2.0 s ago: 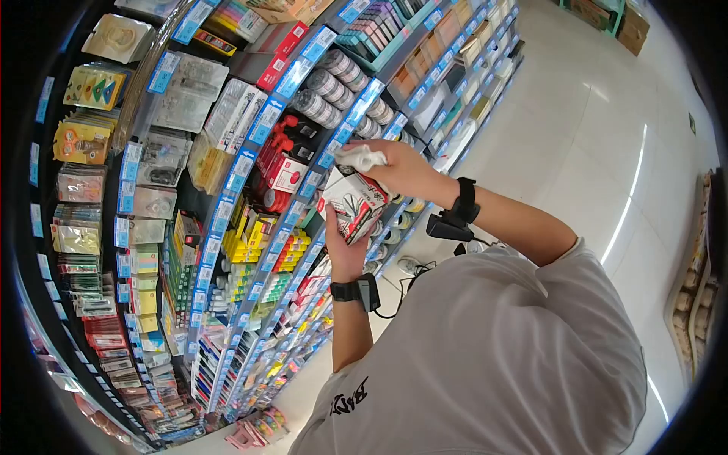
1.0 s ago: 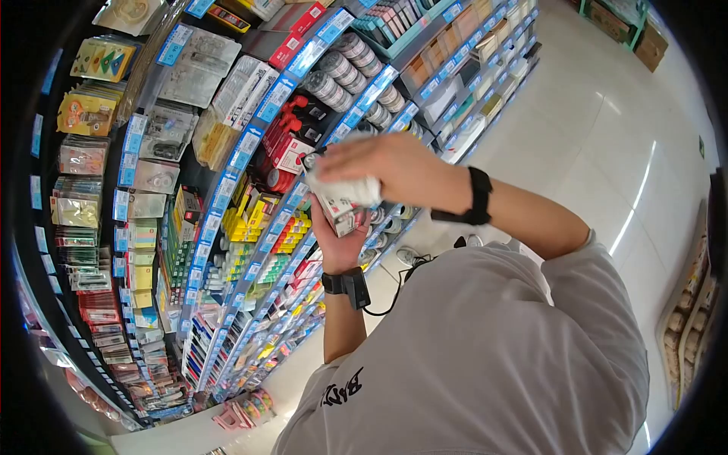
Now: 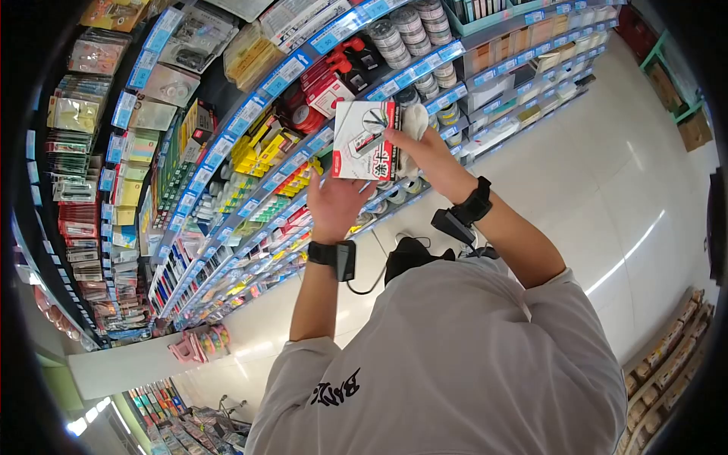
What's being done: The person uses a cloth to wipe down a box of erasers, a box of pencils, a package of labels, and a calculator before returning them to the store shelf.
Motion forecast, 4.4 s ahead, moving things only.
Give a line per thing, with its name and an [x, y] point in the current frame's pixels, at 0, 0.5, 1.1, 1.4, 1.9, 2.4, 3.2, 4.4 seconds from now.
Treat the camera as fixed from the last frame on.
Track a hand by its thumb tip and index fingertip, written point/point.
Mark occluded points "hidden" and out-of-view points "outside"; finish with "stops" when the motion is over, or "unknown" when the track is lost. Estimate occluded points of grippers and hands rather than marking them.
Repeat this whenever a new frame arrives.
white cleaning cloth: [414, 127] [299, 171] [230, 219] [229, 242] [275, 210] [261, 241] [242, 254] [238, 264]
white, red and black eraser box: [365, 141] [310, 186] [256, 208] [228, 211] [249, 212] [280, 201] [251, 222] [244, 220]
left hand: [315, 166]/[350, 148] [288, 185]/[314, 174] [238, 205]/[255, 187] [218, 217]/[230, 202] [232, 212]/[248, 197] [259, 209]/[282, 195] [230, 229]/[251, 213] [221, 229]/[242, 204]
right hand: [388, 135]/[380, 127] [316, 173]/[286, 147] [239, 223]/[214, 216] [240, 255]/[223, 253] [266, 213]/[263, 194] [275, 243]/[247, 228] [255, 260]/[229, 256] [249, 283]/[229, 280]

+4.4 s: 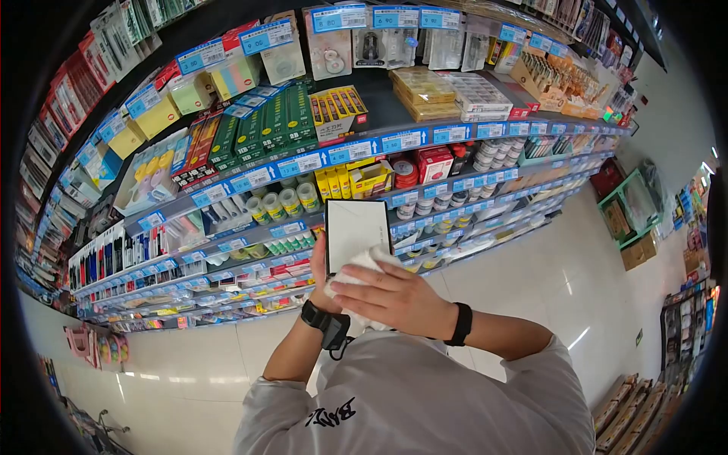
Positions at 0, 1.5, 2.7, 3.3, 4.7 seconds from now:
white cleaning cloth: [366, 282] [418, 247] [425, 231] [439, 224] [430, 126]
white, red and black eraser box: [357, 237] [392, 224] [388, 221] [398, 185] [408, 86]
left hand: [316, 234]/[355, 218] [399, 252]/[372, 189] [372, 242]/[354, 203] [376, 197]/[362, 154] [398, 115]/[417, 61]
right hand: [368, 309]/[341, 299] [423, 224]/[402, 219] [418, 224]/[411, 215] [434, 210]/[430, 188] [429, 101]/[428, 101]

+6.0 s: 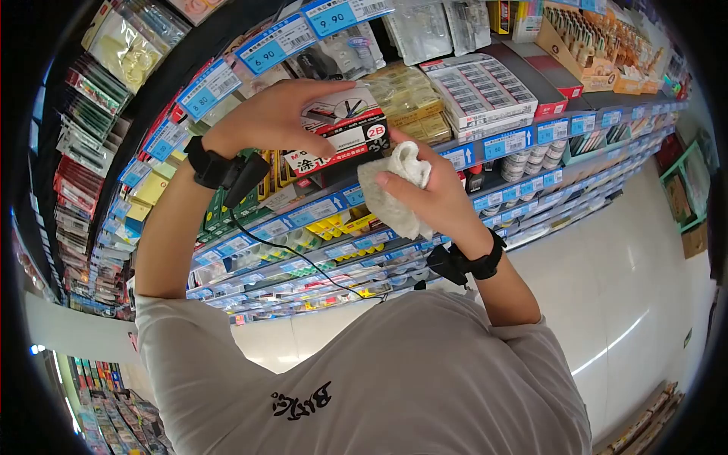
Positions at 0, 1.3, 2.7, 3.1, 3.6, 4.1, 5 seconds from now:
white cleaning cloth: [395, 189] [393, 178] [395, 183] [399, 172] [400, 179] [402, 187] [358, 209]
white, red and black eraser box: [338, 130] [345, 125] [344, 132] [343, 132] [342, 133] [340, 128] [341, 150]
left hand: [324, 152]/[354, 83] [334, 147]/[346, 86] [328, 157]/[353, 92] [321, 159]/[357, 96] [327, 161]/[353, 94] [323, 160]/[347, 88] [301, 145]/[368, 110]
right hand: [380, 181]/[385, 133] [380, 157]/[394, 125] [389, 169]/[393, 132] [401, 183]/[399, 139] [393, 188]/[393, 142] [390, 171]/[391, 136] [346, 180]/[344, 176]

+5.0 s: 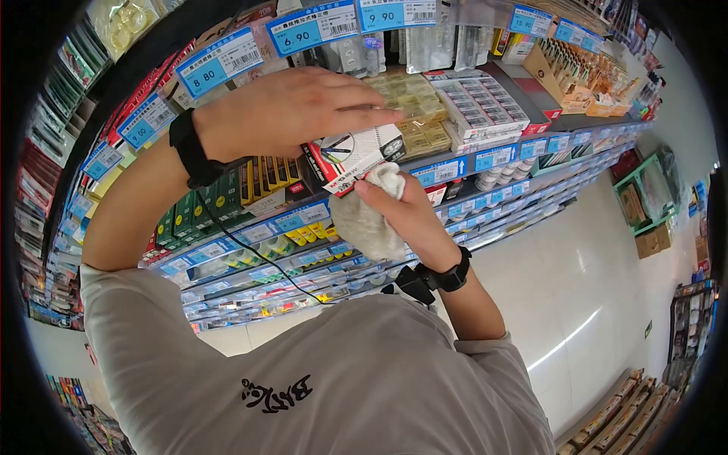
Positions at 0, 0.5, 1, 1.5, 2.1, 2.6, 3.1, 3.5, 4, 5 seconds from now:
white cleaning cloth: [369, 215] [379, 229] [359, 221] [356, 230] [316, 266] [219, 323] [207, 336] [212, 323] [224, 329] [221, 336]
white, red and black eraser box: [354, 152] [343, 153] [345, 153] [341, 146] [336, 143] stops
left hand: [309, 143]/[398, 115] [333, 133]/[384, 131] [337, 122]/[393, 128] [352, 143]/[343, 98] [280, 259]/[272, 220] [203, 319]/[199, 309] [203, 339]/[203, 325] [216, 342]/[204, 318] [217, 329]/[220, 314] [207, 335]/[215, 331]
right hand: [359, 185]/[351, 180] [366, 212]/[360, 208] [348, 207]/[350, 182] [344, 219]/[339, 186] [321, 283]/[304, 209] [222, 329]/[223, 293] [199, 329]/[204, 321] [210, 312]/[214, 310] [219, 324]/[220, 313] [215, 318]/[211, 291]

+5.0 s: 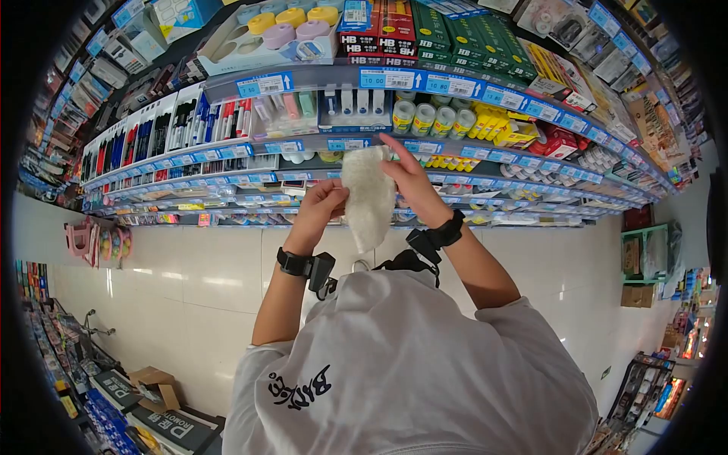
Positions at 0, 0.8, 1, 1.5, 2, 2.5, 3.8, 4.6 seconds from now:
white cleaning cloth: [367, 196] [362, 181] [352, 184] [419, 163] [545, 109] [561, 126] [499, 185] [522, 210]
green pencil box: [508, 48] [508, 48] [508, 48] [508, 48] [508, 48] [508, 48] [508, 153] [512, 176]
left hand: [343, 190]/[351, 189] [336, 186]/[357, 196] [339, 187]/[344, 172] [385, 169]/[395, 126] [496, 90]/[512, 70] [515, 83]/[531, 50] [472, 178]/[485, 157] [490, 177]/[509, 182]
right hand: [381, 167]/[381, 137] [380, 196]/[366, 186] [378, 209]/[362, 195] [424, 169]/[411, 149] [545, 122]/[548, 99] [560, 135]/[561, 114] [507, 185]/[503, 169] [516, 233]/[523, 208]

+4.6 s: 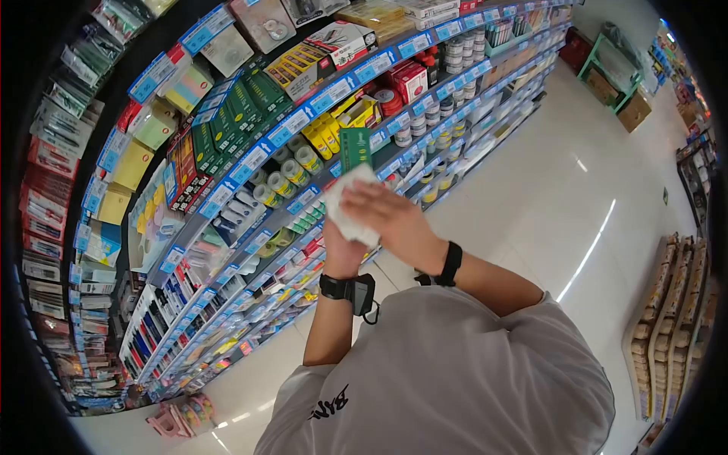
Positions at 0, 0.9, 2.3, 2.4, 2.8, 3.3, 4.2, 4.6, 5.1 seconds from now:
white cleaning cloth: [353, 205] [391, 140] [359, 215] [363, 212] [335, 208] [327, 219] [345, 255] [329, 269] [300, 297]
green pencil box: [356, 168] [354, 208] [306, 261] [309, 260] [345, 250] [340, 255] [308, 255] [283, 250] [283, 260]
left hand: [326, 196]/[351, 180] [342, 214]/[355, 199] [301, 271]/[313, 245] [305, 271]/[317, 244] [330, 255]/[339, 233] [304, 271]/[334, 240] [303, 259]/[316, 238] [290, 260]/[305, 245] [273, 269]/[294, 248]
right hand: [371, 223]/[346, 206] [400, 141]/[378, 133] [362, 207]/[345, 204] [367, 204]/[350, 201] [354, 209]/[331, 192] [349, 233]/[326, 233] [369, 267]/[353, 271] [345, 277]/[320, 270] [316, 304]/[288, 292]

